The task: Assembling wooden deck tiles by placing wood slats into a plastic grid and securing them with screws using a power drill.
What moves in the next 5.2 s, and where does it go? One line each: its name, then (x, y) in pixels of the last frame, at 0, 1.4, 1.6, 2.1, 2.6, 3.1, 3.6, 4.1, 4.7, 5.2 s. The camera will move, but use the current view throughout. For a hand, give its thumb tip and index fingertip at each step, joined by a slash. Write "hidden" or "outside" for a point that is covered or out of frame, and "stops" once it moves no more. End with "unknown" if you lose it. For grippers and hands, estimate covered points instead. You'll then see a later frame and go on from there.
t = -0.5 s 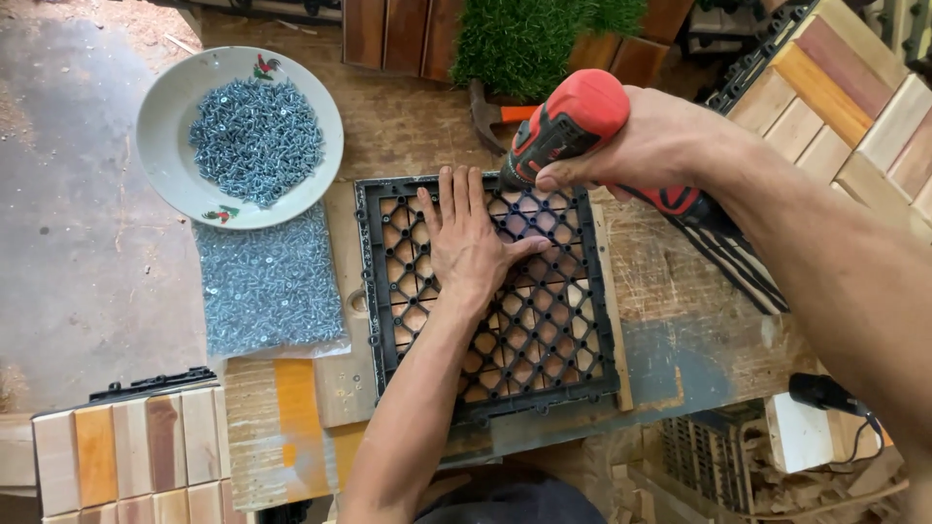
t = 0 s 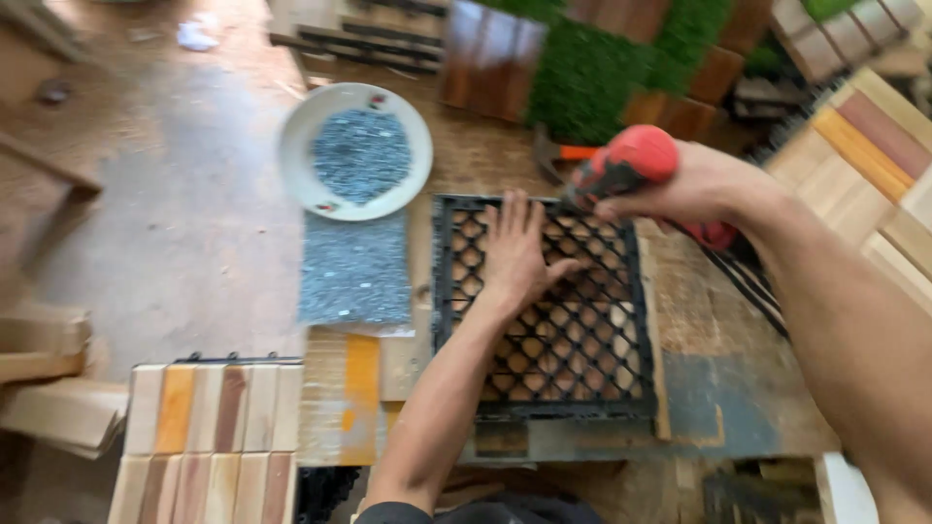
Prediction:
red and black cordless drill: (629, 169) (691, 288) (751, 304) (784, 359) (775, 360) (749, 392) (836, 293) (772, 218) (718, 215) (715, 212)
small silver screw: hidden hidden hidden (621, 252) (621, 248) (637, 274) (706, 227) (659, 214) hidden hidden
left hand: (577, 261)/(537, 202) (372, 155)/(368, 145) (496, 192)/(502, 192) (611, 234)/(615, 241) (616, 237)/(623, 246) (635, 258)/(639, 270) (655, 286)/(614, 204) (654, 287)/(611, 204) (644, 289)/(610, 204) (644, 287)/(611, 204)
right hand: (601, 217)/(583, 194) (641, 306)/(648, 323) (689, 318)/(693, 334) (729, 370)/(725, 388) (720, 368)/(714, 380) (708, 415)/(763, 345) (801, 305)/(801, 315) (730, 241)/(740, 236) (687, 247)/(677, 190) (689, 253)/(682, 195)

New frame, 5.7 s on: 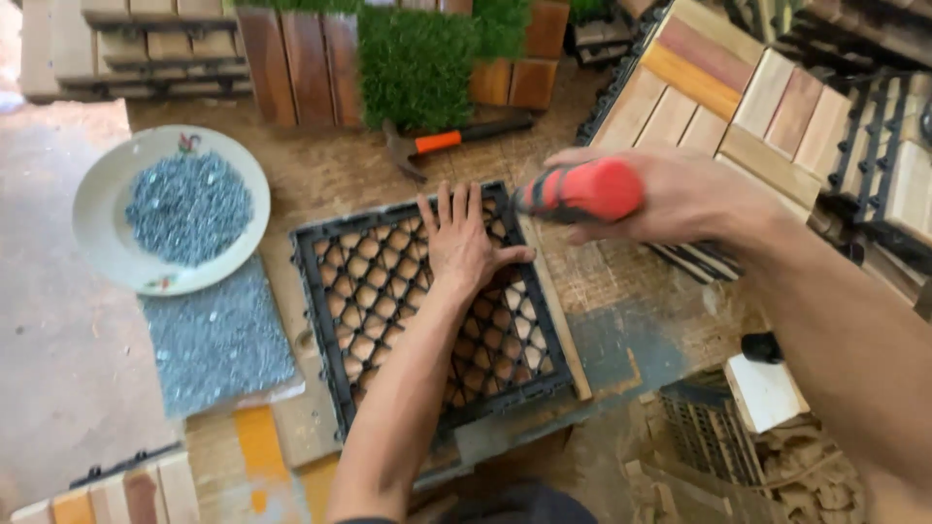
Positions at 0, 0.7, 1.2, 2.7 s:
red and black cordless drill: (585, 192) (715, 352) (686, 374) (623, 237)
left hand: (535, 262)/(476, 187) (208, 207)/(208, 213) (325, 251)/(331, 248) (561, 333)/(478, 255)
right hand: (571, 252)/(549, 168) (673, 374)/(669, 358) (653, 393)/(662, 309) (585, 272)/(592, 246)

